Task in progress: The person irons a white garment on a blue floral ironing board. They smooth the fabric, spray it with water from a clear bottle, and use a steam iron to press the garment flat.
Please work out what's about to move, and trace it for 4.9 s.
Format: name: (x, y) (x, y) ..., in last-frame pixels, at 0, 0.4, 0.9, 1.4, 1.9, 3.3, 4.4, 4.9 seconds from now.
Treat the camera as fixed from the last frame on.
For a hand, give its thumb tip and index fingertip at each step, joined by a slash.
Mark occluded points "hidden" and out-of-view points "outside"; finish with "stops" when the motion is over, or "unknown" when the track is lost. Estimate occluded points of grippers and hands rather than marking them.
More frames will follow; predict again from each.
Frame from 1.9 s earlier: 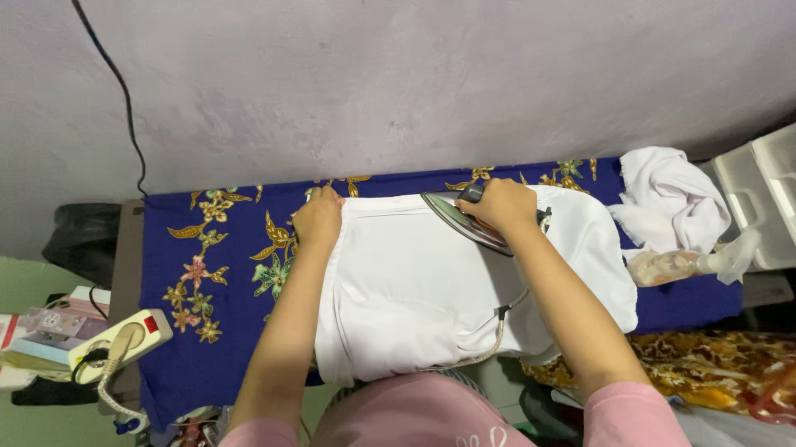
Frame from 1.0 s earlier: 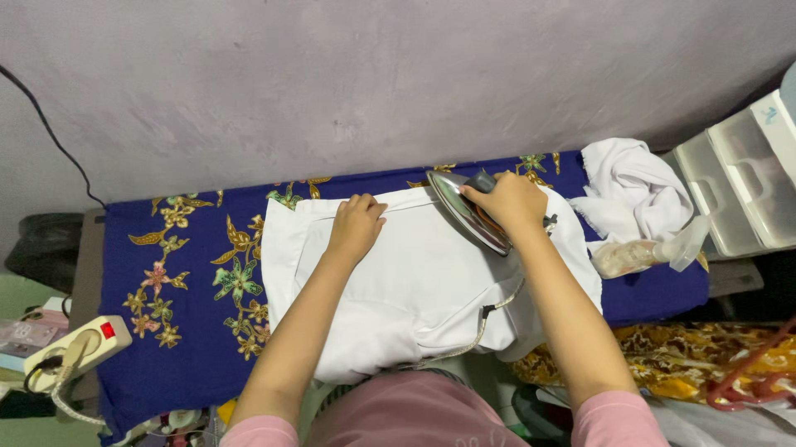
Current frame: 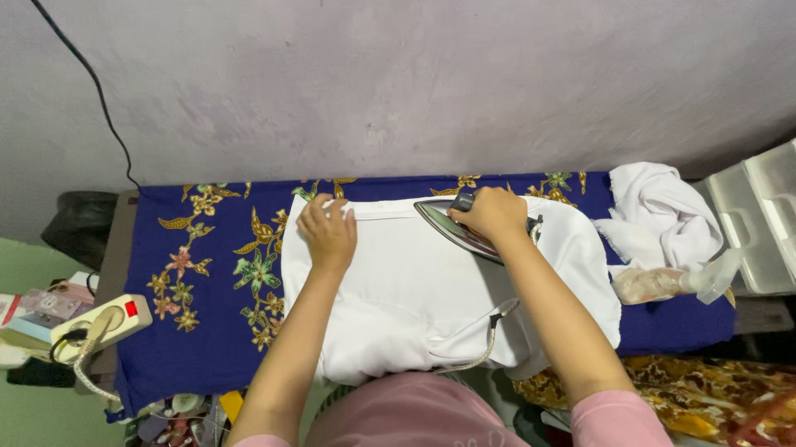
steam iron: (469, 228) (469, 226) (467, 228) (510, 234) (461, 238) (465, 253) (519, 228) (468, 256)
left hand: (356, 211)/(347, 199) (362, 219)/(335, 187) (361, 215)/(332, 184) (359, 215)/(333, 184) (367, 241)/(357, 209) (367, 248)/(350, 214) (440, 219)/(439, 211) (360, 235)/(356, 228)
right hand: (450, 215)/(479, 212) (452, 212)/(484, 211) (451, 213)/(483, 215) (497, 214)/(527, 223) (444, 229)/(476, 230) (450, 248)/(482, 245) (511, 216)/(527, 219) (453, 260)/(475, 244)

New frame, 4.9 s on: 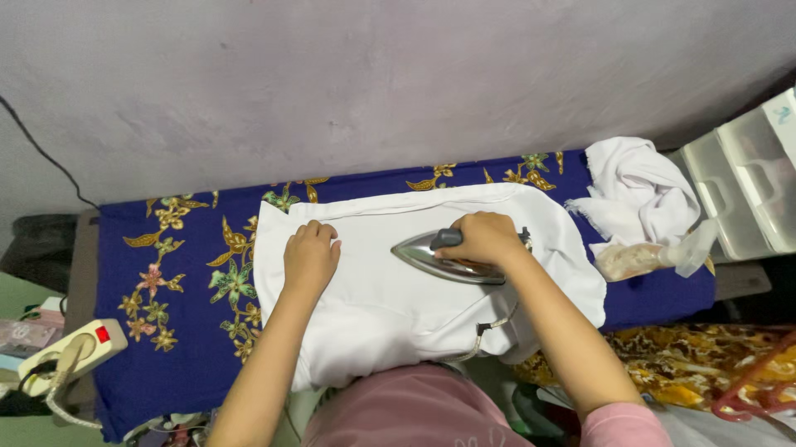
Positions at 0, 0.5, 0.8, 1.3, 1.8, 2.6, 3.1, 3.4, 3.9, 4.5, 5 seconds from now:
steam iron: (450, 256) (399, 281) (377, 266) (337, 276) (373, 298) (341, 283) (145, 277) (185, 277) (173, 276) stops
white shirt: (423, 279) (420, 283) (424, 285) (418, 281) (418, 287) (424, 278) (424, 278) (424, 278) (424, 278) (359, 282) (418, 292)
left hand: (339, 243)/(334, 236) (271, 262)/(246, 238) (270, 248)/(256, 243) (270, 239)/(263, 239) (270, 249)/(256, 241) (236, 291)/(220, 276) (176, 325)/(176, 320) (166, 333)/(173, 325) (256, 357)/(263, 350) (397, 333)/(395, 315) (418, 345)/(416, 337)
right hand: (437, 260)/(457, 240) (394, 293)/(415, 270) (368, 263)/(396, 254) (334, 271)/(361, 262) (373, 295)/(404, 279) (367, 281)/(378, 269) (200, 292)/(205, 267) (231, 296)/(232, 273) (343, 308)/(350, 283) (519, 278)/(540, 262) (571, 270)/(571, 262)

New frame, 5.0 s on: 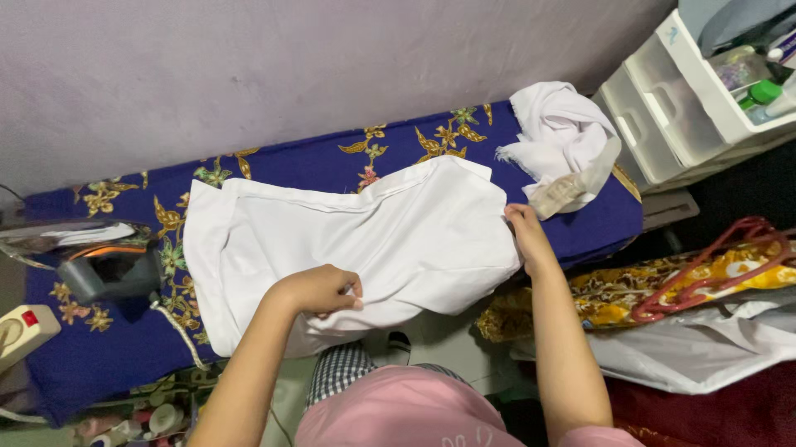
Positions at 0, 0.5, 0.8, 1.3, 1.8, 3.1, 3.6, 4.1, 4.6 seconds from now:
white shirt: (358, 251) (349, 244) (343, 251) (339, 247) (335, 246) (357, 234) (360, 225) (361, 231) (358, 237)
left hand: (358, 298)/(358, 293) (305, 206)/(305, 199) (300, 221)/(289, 203) (308, 288)/(307, 283) (283, 206)/(278, 184) (382, 231)/(358, 198) (390, 268)/(378, 262) (337, 289)/(343, 282) (411, 230)/(399, 203)
right hand: (506, 213)/(507, 207) (491, 200)/(492, 178) (474, 208)/(470, 190) (488, 223)/(482, 202) (446, 171)/(455, 167) (435, 200)/(442, 170) (491, 229)/(505, 224) (513, 227)/(523, 223) (439, 217)/(443, 192)

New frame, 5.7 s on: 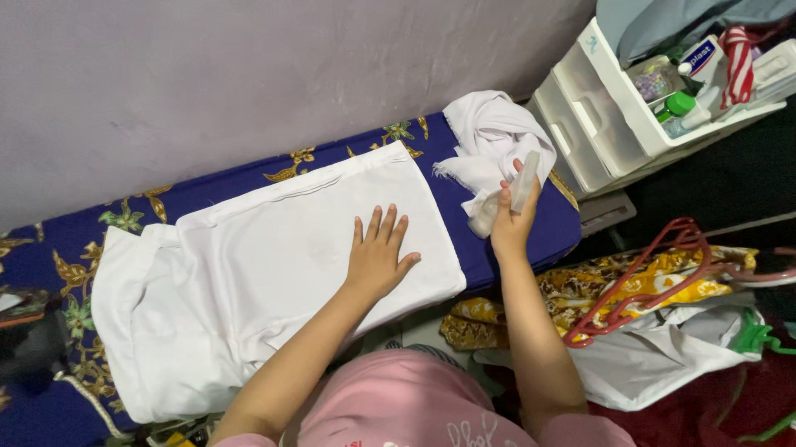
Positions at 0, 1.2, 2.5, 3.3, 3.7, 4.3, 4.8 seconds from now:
steam iron: (22, 333) (22, 333) (57, 282) (192, 185) (318, 186) (352, 261) (349, 270)
clear spray bottle: (502, 202) (476, 210) (463, 197) stops
left hand: (417, 256)/(402, 218) (396, 236)/(374, 207) (93, 377)/(74, 391) (12, 412)/outside (147, 388)/(166, 371) (254, 374)/(235, 386) (242, 290)/(228, 267)
right hand: (505, 187)/(529, 164) (477, 202)/(486, 172) (29, 375)/(25, 345) (121, 274)/(125, 251) (295, 229)/(298, 215) (318, 292)/(338, 261) (318, 304)/(338, 272)

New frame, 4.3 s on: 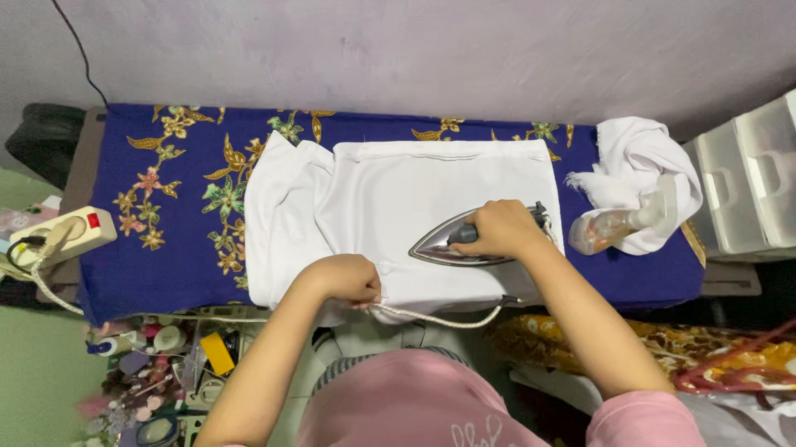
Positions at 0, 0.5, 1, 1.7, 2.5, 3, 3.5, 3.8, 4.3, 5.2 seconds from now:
steam iron: (470, 240) (471, 248) (507, 255) (484, 225) (496, 231) (495, 202) (529, 230) (523, 213) (533, 215) (546, 221)
left hand: (378, 302)/(357, 304) (381, 225)/(378, 200) (387, 233)/(375, 201) (378, 218)/(381, 184) (425, 258)/(385, 189) (425, 259)/(388, 190) (463, 221)/(440, 178) (463, 222)/(442, 177) (464, 228)/(459, 188) (465, 227)/(460, 184)
right hand: (456, 253)/(477, 234) (455, 264)/(477, 243) (495, 271)/(515, 253) (466, 226)/(485, 219) (480, 240)/(500, 226) (480, 187)/(506, 189) (522, 204)/(523, 217) (519, 182)/(531, 199) (532, 184)/(544, 200) (556, 186)/(567, 203)

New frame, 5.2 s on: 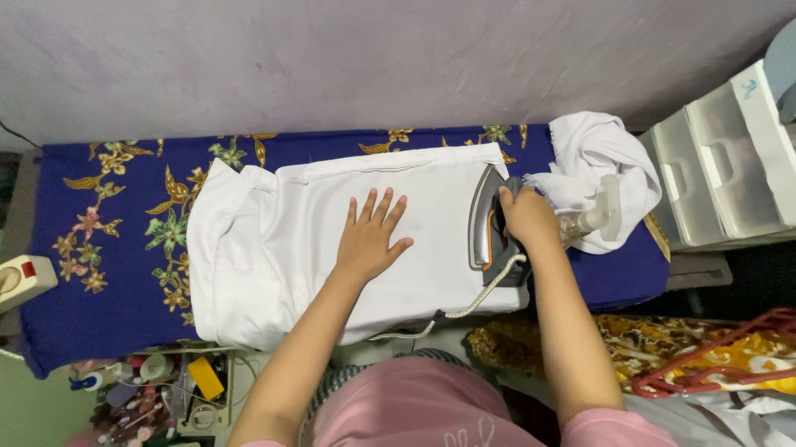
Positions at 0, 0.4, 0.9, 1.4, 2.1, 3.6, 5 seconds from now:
steam iron: (496, 226) (504, 244) (507, 250) (505, 227) (488, 247) (441, 231) (370, 244)
left hand: (411, 239)/(402, 196) (414, 242)/(402, 197) (418, 240)/(407, 199) (413, 242)/(404, 203) (401, 235)/(387, 197) (376, 230)/(359, 194) (271, 192)/(260, 191)
right hand: (504, 188)/(521, 203) (513, 211)/(529, 226) (516, 219)/(530, 236) (513, 195)/(526, 210) (488, 214)/(500, 230) (434, 197)/(451, 214) (355, 212)/(379, 225)

